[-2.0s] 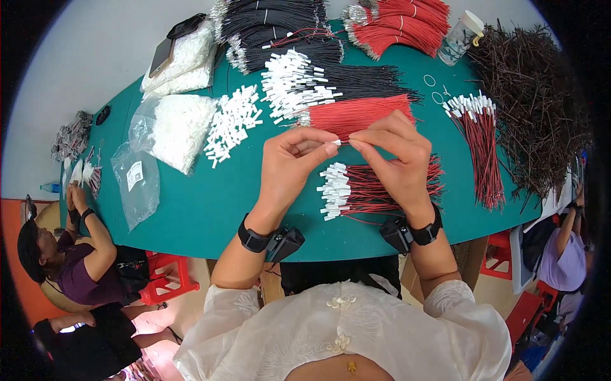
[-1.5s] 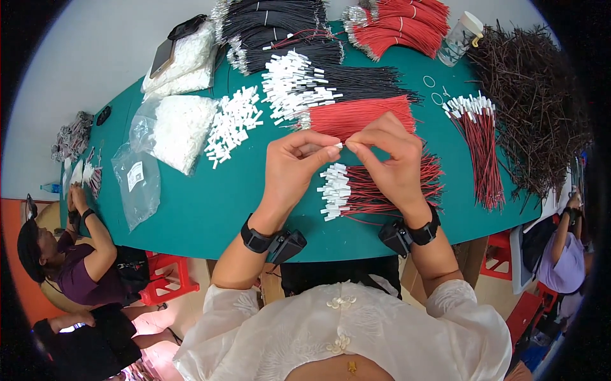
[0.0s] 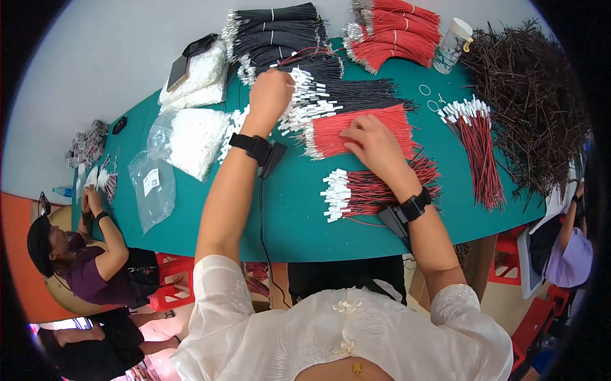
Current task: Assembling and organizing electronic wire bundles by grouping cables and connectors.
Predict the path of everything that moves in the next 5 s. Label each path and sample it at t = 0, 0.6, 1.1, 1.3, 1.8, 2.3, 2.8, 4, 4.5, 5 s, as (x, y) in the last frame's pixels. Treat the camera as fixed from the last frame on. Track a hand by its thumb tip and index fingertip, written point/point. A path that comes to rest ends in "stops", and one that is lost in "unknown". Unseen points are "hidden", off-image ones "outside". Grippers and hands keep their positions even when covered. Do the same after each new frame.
black wire with white connector: hidden (311, 103) (329, 140) (333, 142) (333, 143) (330, 144) (334, 149) (338, 153) (343, 173) hidden
red wire with metal terminal: hidden hidden (355, 138) (351, 137) (349, 140) (347, 142) (344, 147) (344, 153) (360, 173) hidden
left hand: (290, 83)/(287, 78) (304, 103)/(307, 98) (321, 140)/(326, 132) (328, 145)/(333, 137) (328, 149)/(328, 137) (328, 149)/(326, 138) (332, 153)/(330, 142) (335, 157)/(332, 147) (336, 168)/(336, 163) (306, 93)/(306, 91)
right hand: (348, 143)/(349, 136) (348, 144)/(347, 139) (364, 140)/(362, 134) (360, 138)/(358, 133) (360, 143)/(359, 136) (359, 145)/(359, 139) (353, 151)/(352, 142) (352, 155)/(351, 149) (372, 166)/(373, 161) (342, 145)/(342, 136)

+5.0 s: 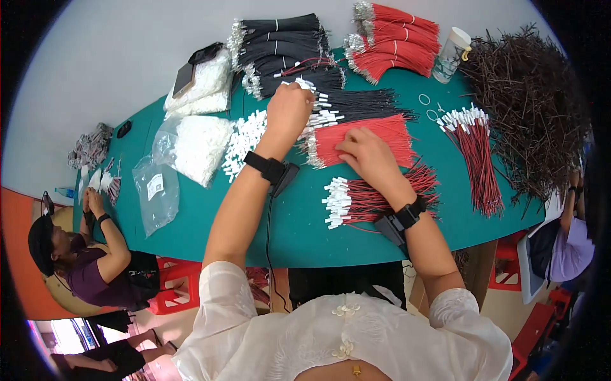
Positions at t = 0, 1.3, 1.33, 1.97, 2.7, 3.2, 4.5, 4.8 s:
black wire with white connector: hidden (324, 156) (324, 156) (323, 157) (327, 158) (328, 159) (332, 165) (333, 165)
red wire with metal terminal: hidden (350, 150) (350, 150) (344, 154) (342, 156) (343, 156) (339, 164) (340, 164)
left hand: (309, 104)/(309, 102) (314, 152)/(320, 149) (316, 153)/(322, 150) (323, 160)/(323, 149) (324, 161)/(325, 151) (325, 161)/(326, 153) (328, 166)/(331, 160) (328, 166)/(331, 161)
right hand: (344, 155)/(344, 146) (358, 152)/(357, 145) (358, 153)/(357, 146) (350, 155)/(349, 149) (349, 158)/(351, 152) (353, 157)/(352, 151) (346, 166)/(344, 159) (347, 166)/(345, 159)

